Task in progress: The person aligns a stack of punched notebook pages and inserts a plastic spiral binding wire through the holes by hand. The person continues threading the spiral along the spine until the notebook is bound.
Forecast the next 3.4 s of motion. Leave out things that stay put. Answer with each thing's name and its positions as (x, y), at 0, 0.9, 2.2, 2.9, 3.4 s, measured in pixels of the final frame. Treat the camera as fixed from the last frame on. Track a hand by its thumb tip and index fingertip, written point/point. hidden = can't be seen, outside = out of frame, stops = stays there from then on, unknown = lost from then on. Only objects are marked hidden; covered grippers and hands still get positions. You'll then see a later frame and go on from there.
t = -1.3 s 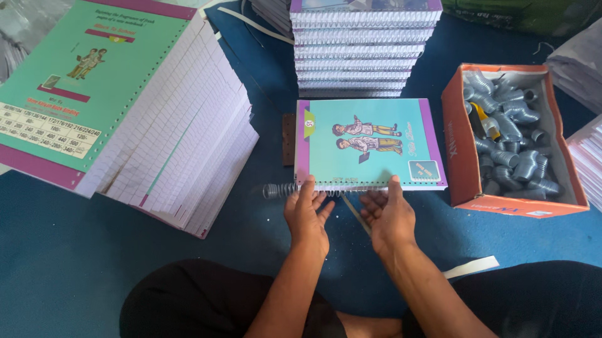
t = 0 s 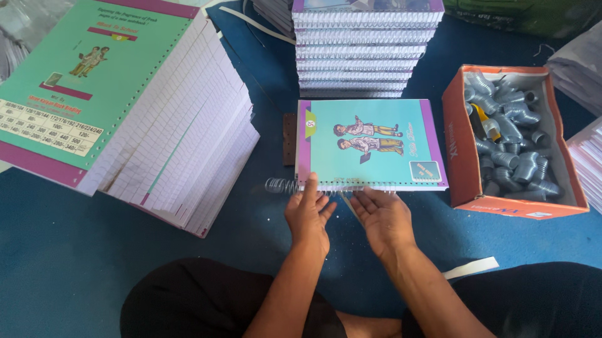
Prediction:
left hand: (314, 177)/(317, 186) (312, 184)/(313, 179) (319, 180)/(321, 185) (327, 179)/(327, 184) (324, 182)/(323, 183)
right hand: (370, 187)/(370, 182) (398, 179)/(377, 186) (370, 184)/(369, 183) (403, 182)/(384, 181) (399, 178)/(385, 179)

